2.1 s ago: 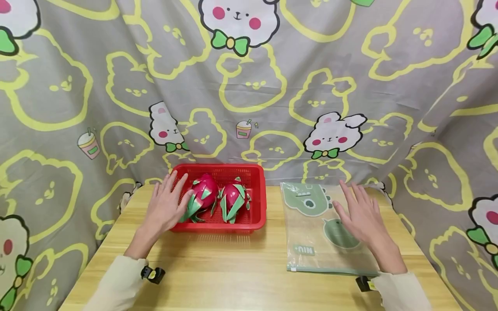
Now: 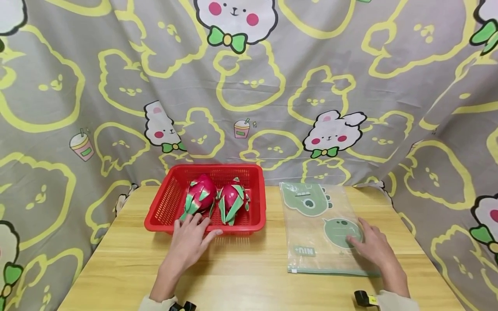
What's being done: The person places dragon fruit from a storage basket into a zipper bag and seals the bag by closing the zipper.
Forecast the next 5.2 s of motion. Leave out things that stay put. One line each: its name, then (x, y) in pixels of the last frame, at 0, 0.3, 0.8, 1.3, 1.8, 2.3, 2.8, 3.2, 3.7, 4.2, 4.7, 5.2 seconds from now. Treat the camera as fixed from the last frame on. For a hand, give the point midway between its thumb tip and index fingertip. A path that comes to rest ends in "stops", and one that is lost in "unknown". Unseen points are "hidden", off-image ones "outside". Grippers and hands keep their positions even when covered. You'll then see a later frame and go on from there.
translucent zipper bag with green print: (324, 228) (324, 228) (324, 228) (320, 226) (319, 227) (319, 227) (318, 226) (321, 220) (331, 214) (341, 204) (345, 196) (340, 199)
right hand: (356, 229) (346, 233) (333, 245) (324, 246) (318, 266) (323, 260) (329, 243) (340, 225) (360, 208) (378, 192) (389, 186) (369, 187)

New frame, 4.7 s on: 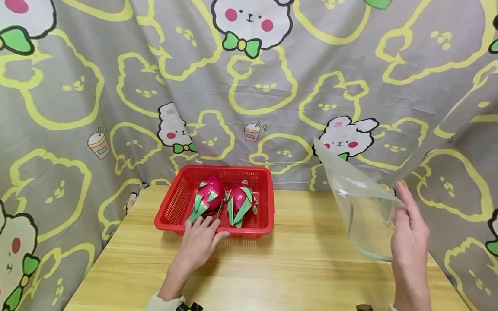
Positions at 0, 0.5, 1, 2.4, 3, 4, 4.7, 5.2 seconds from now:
translucent zipper bag with green print: (356, 202) (351, 205) (357, 214) (353, 218) (333, 219) (335, 216) (335, 214) (334, 211)
left hand: (224, 231) (224, 230) (224, 231) (242, 230) (314, 207) (305, 204) (308, 198) (304, 198)
right hand: (403, 194) (382, 193) (402, 197) (388, 196) (362, 197) (363, 188) (361, 183) (365, 180)

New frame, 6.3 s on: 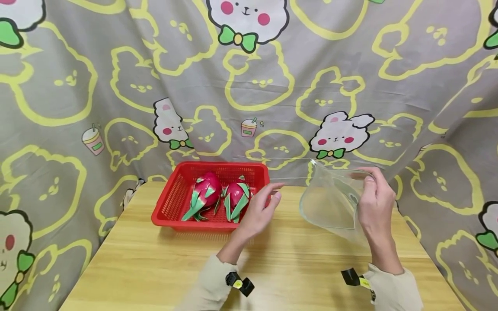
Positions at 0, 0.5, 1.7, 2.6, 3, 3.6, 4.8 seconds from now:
left hand: (283, 190) (252, 192) (234, 199) (231, 198) (229, 199) (227, 198) (230, 192)
right hand: (366, 173) (366, 174) (365, 177) (366, 179) (366, 180) (364, 181) (363, 183)

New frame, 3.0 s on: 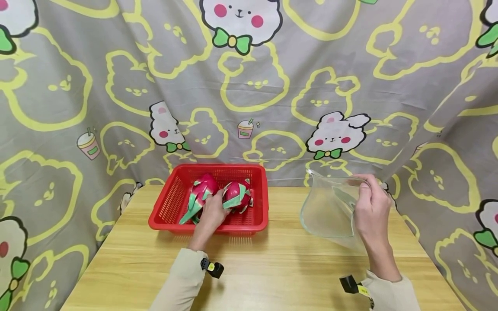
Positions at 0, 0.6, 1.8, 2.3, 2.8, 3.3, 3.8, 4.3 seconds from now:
pink dragon fruit with green leaves: (235, 196) (236, 196) (240, 195) (240, 194) (242, 194) (242, 194) (239, 191) (232, 186)
left hand: (226, 201) (225, 200) (227, 194) (229, 194) (232, 192) (229, 193) (222, 189) (206, 188)

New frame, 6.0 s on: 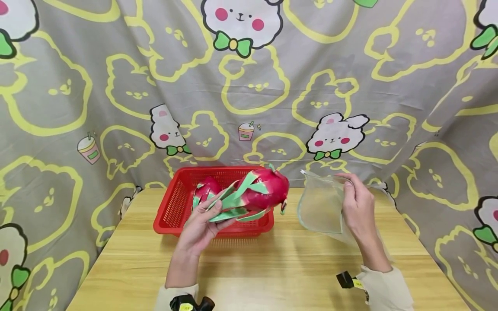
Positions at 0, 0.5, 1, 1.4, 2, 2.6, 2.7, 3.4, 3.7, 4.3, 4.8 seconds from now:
translucent zipper bag with green print: (329, 207) (328, 211) (328, 214) (326, 217) (327, 224) (324, 227) stops
pink dragon fruit with green leaves: (259, 192) (274, 198) (288, 206) (291, 208) (296, 209) (296, 206) (294, 206) (299, 212) (297, 212) (303, 211) (303, 211)
left hand: (223, 198) (237, 201) (251, 207) (255, 208) (259, 211) (256, 208) (256, 208) (271, 216) (273, 216) (282, 219) (282, 217)
right hand: (344, 178) (342, 180) (335, 183) (327, 187) (324, 187) (322, 185) (324, 185) (320, 191) stops

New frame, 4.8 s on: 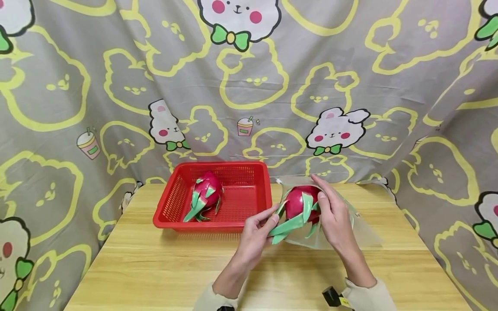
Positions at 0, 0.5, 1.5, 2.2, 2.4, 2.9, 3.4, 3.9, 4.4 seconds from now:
translucent zipper bag with green print: (321, 223) (320, 210) (321, 209) (321, 204) (322, 204) (321, 204) (323, 202) (323, 207) (323, 208)
pink dragon fruit with green leaves: (300, 206) (298, 201) (301, 200) (300, 196) (299, 196) (300, 195) (300, 201) (303, 209) (304, 213)
left hand: (280, 212) (279, 209) (293, 215) (292, 208) (294, 208) (297, 209) (300, 216) (300, 221) (304, 226)
right hand: (318, 185) (321, 195) (319, 197) (321, 202) (320, 202) (320, 202) (319, 203) (320, 203) (325, 201)

